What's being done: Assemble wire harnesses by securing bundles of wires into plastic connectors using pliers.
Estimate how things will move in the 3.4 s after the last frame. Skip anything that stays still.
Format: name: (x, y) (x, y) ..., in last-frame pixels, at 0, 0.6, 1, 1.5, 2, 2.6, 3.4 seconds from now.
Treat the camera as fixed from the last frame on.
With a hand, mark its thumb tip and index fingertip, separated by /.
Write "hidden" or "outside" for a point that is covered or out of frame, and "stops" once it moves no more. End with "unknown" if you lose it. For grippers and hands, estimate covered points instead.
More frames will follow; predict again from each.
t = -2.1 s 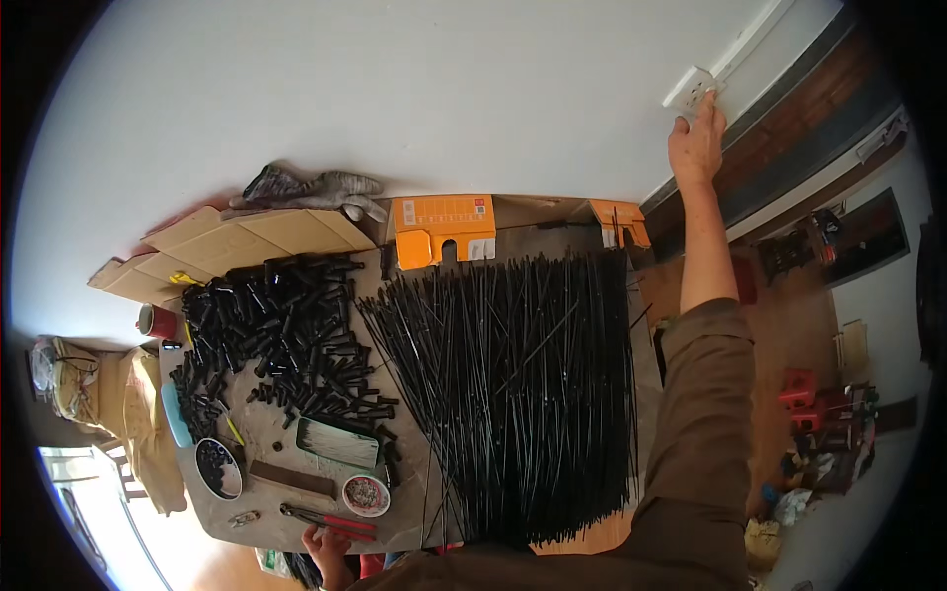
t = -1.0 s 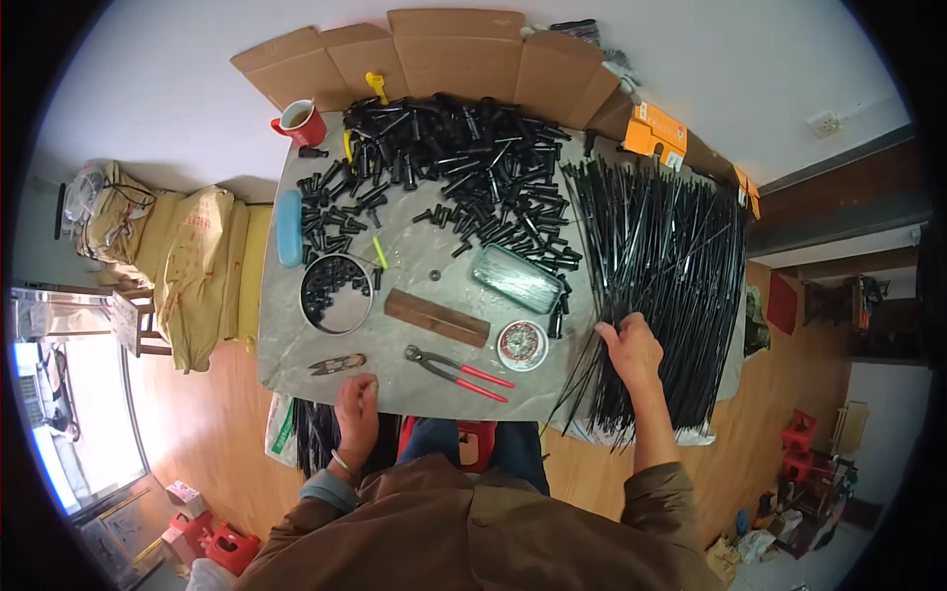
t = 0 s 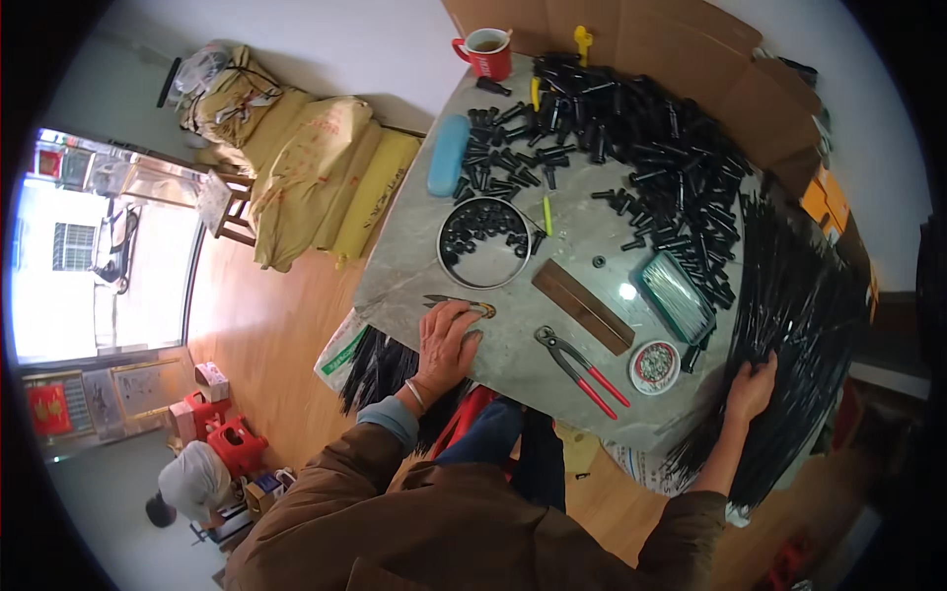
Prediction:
red-handled pliers: (580, 369) (580, 369) (580, 369) (580, 369) (588, 377) (608, 384) (608, 384)
left hand: (476, 341)/(476, 317) (469, 336)/(461, 318) outside outside (573, 373)/(578, 364) (611, 358)/(618, 348) (534, 377)/(538, 366)
right hand: (748, 365)/(773, 352) (769, 399)/(785, 378) outside outside (655, 374)/(657, 370) (691, 305)/(694, 297) (792, 330)/(799, 337)

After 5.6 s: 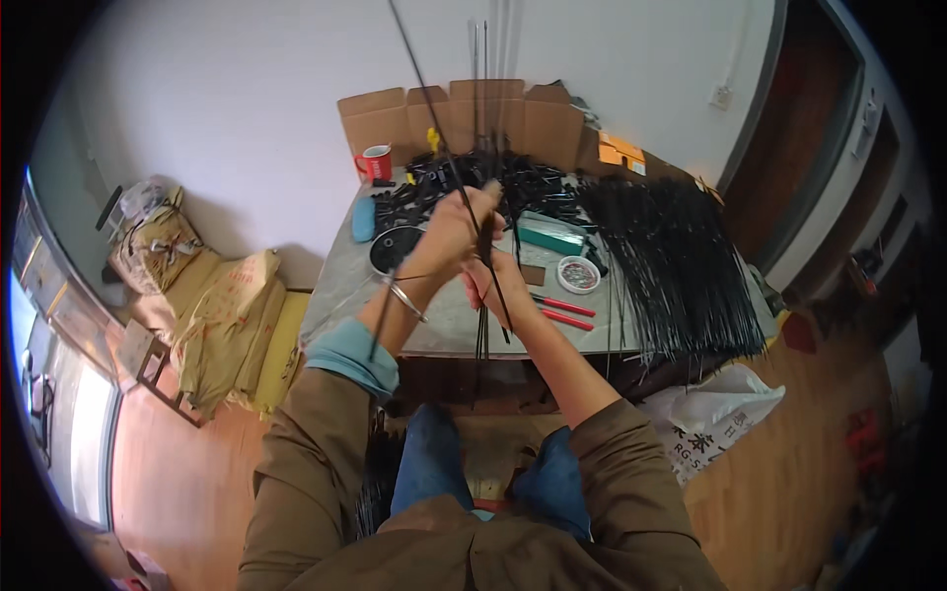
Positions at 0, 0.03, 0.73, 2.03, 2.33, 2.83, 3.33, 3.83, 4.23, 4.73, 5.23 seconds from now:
red-handled pliers: (547, 309) (547, 309) (547, 309) (547, 309) (547, 309) (547, 309) (547, 309) (547, 309) (586, 309) (554, 277) (554, 277)
bundle of thin black rods: (485, 236) (489, 227) (570, 251) (485, 219) (530, 224) (495, 235) (518, 210) (495, 220) (455, 213) (473, 262) (510, 321)
left hand: (509, 184)/(508, 203) (501, 172)/(503, 196) (547, 179)/(577, 205) (489, 188)/(509, 198) (534, 194)/(552, 205) (510, 189)/(520, 191) (536, 198)/(547, 205) (500, 180)/(513, 180) (476, 205)/(488, 198) (484, 286)/(512, 290) (523, 344)/(535, 341)
right hand: (474, 252)/(476, 270) (470, 251)/(473, 270) (561, 294)/(557, 289) (711, 180)/(696, 181) (562, 280)/(551, 293) (621, 263)/(628, 263) (634, 212)/(634, 222) (550, 274)/(549, 269) (597, 323)/(594, 302) (511, 264)/(506, 243) (523, 242)/(507, 229)

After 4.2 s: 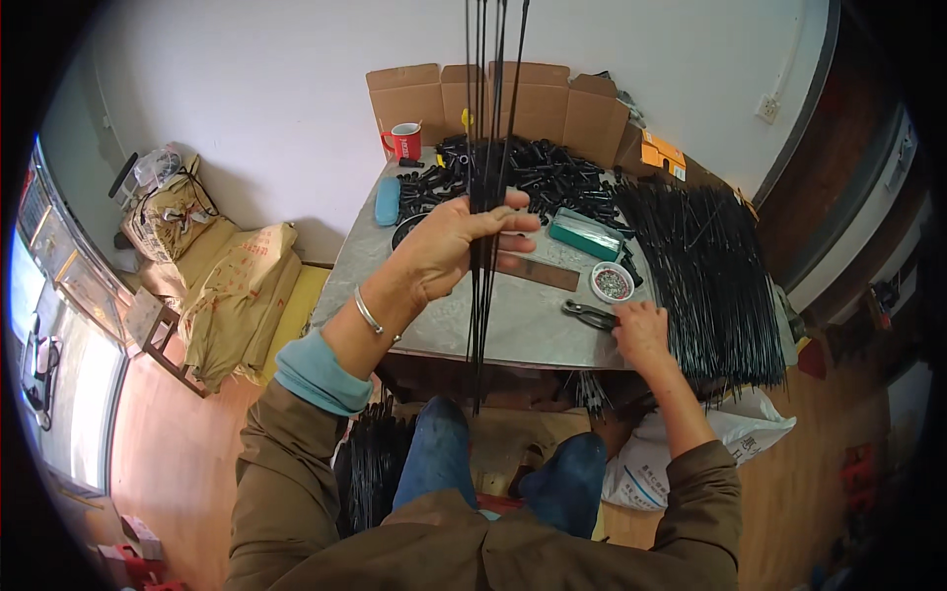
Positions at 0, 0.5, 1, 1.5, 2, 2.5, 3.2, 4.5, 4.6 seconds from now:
red-handled pliers: (610, 321) (603, 301) stops
bundle of thin black rods: (485, 214) (500, 270) (532, 330) (540, 318) (530, 326) (525, 335) (526, 330) stops
left hand: (510, 208)/(522, 200) (520, 311)/(548, 316) (543, 354)/(555, 351) (544, 333)/(500, 289) (526, 356)/(519, 269) (556, 281)/(566, 274) (556, 282)/(564, 258) (554, 274)/(562, 265) (556, 274)/(564, 265)
right hand: (619, 334)/(617, 312) (537, 268)/(534, 246) (555, 250)/(537, 231) (565, 245)/(552, 241) (537, 307)/(524, 305) (533, 343)/(528, 336) (533, 346)/(532, 343) (571, 303)/(569, 278) (579, 288)/(577, 257)

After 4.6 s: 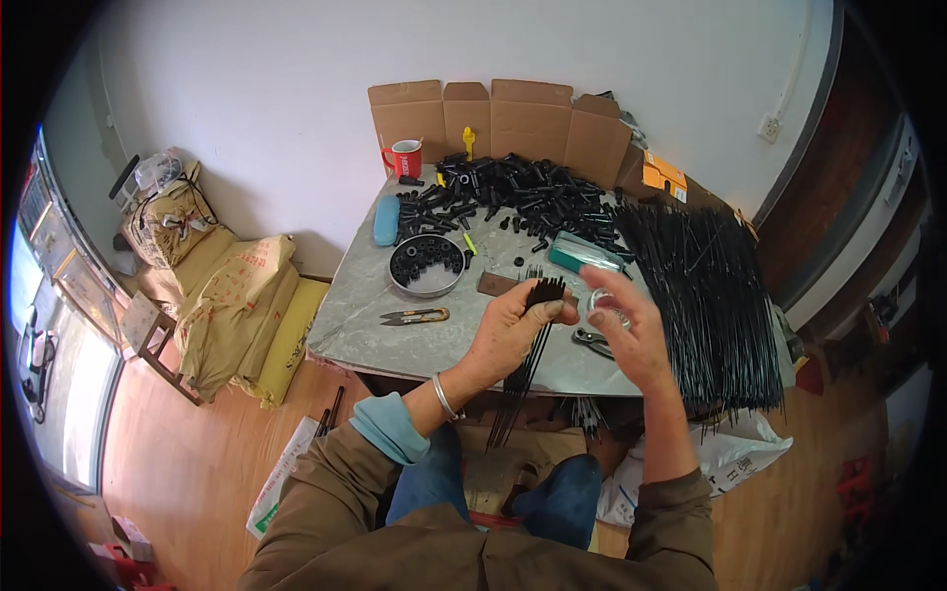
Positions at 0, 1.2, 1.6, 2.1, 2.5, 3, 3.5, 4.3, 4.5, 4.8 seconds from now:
thin silver wire: hidden hidden (604, 213) (585, 295) (581, 294) (584, 295) (586, 299) (582, 300) (584, 297) (575, 293)
left hand: (556, 304)/(565, 295) (561, 318)/(573, 307) (569, 311)/(580, 301) (565, 304)/(575, 295) (563, 303)/(575, 295) (570, 308)/(581, 302) (572, 317)/(585, 308) (572, 321)/(586, 307) (573, 327)/(586, 309) (563, 326)/(578, 304)
right hand: (579, 319)/(578, 287) (582, 251)/(586, 250) (610, 223)/(608, 224) (604, 307)/(601, 295) (601, 305)/(595, 292) (606, 298)/(601, 290) (607, 301)/(601, 294) (597, 307)/(593, 299) (599, 304)/(595, 295) (589, 302)/(582, 291)

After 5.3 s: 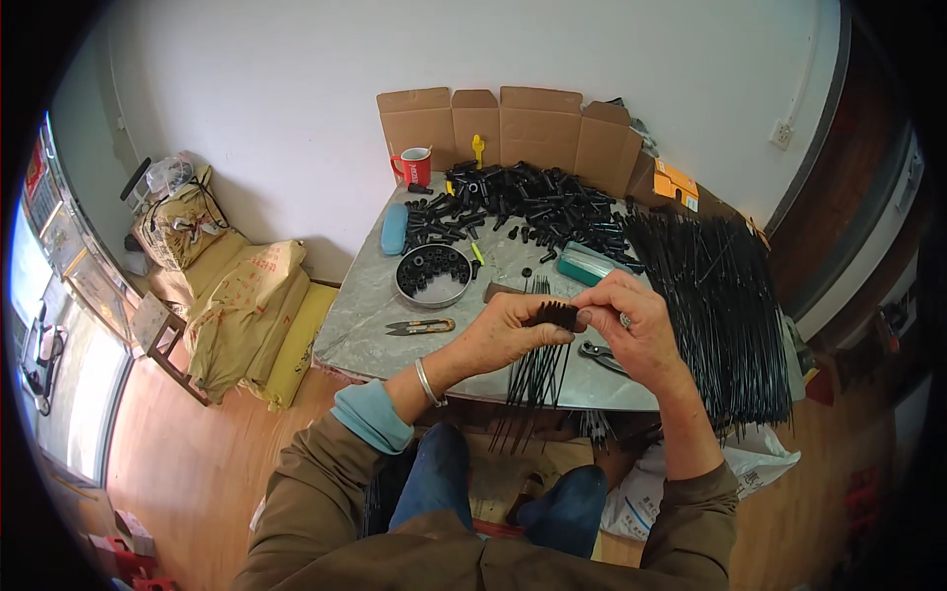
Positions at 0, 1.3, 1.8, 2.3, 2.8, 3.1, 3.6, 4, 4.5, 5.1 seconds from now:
thin silver wire: (573, 307) (579, 318) (571, 319) (564, 312) hidden hidden hidden hidden hidden (617, 385)
left hand: (565, 337)/(579, 320) (578, 361)/(589, 325) (571, 366)/(583, 327) (566, 361)/(578, 320) (572, 360)/(579, 327) (564, 395)/(562, 367) (550, 405)/(549, 342) (538, 411)/(540, 345) unknown
right hand: (587, 316)/(581, 304) (592, 326)/(605, 317) (577, 330)/(594, 321) (577, 321)/(585, 312) (564, 323)/(581, 312) (557, 304)/(570, 300) (595, 269)/(590, 263) (579, 261)/(580, 258) (604, 264)/(607, 262) (578, 285)/(574, 280)

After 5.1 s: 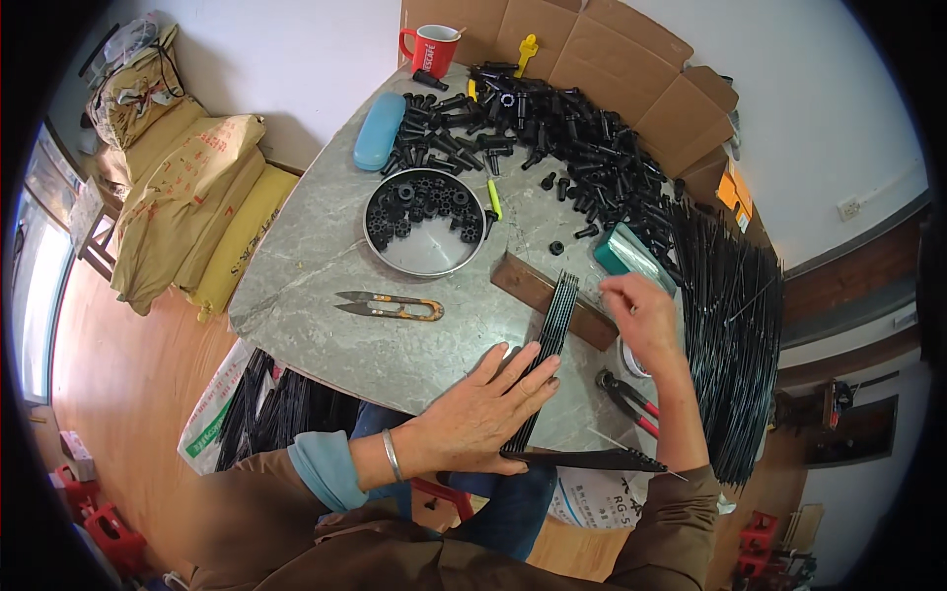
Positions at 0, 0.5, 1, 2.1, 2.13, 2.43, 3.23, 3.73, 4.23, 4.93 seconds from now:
thin silver wire: (639, 455) (626, 429) (589, 416) (579, 408) (578, 408) (576, 406) (592, 413) (606, 405) (596, 442) (596, 458)
thin silver wire: (595, 294) (591, 304) (591, 302) (584, 299) (583, 299) (578, 292) (564, 289) (570, 289) (576, 301) (574, 301)
right hand: (621, 291)/(618, 282) (616, 317)/(608, 302) (617, 316)/(611, 307) (613, 309)/(609, 302) (612, 308)/(608, 301) (609, 300)/(605, 294) (593, 300)/(590, 295) (605, 299)/(603, 294) (643, 266)/(645, 263) (603, 308)/(597, 303)

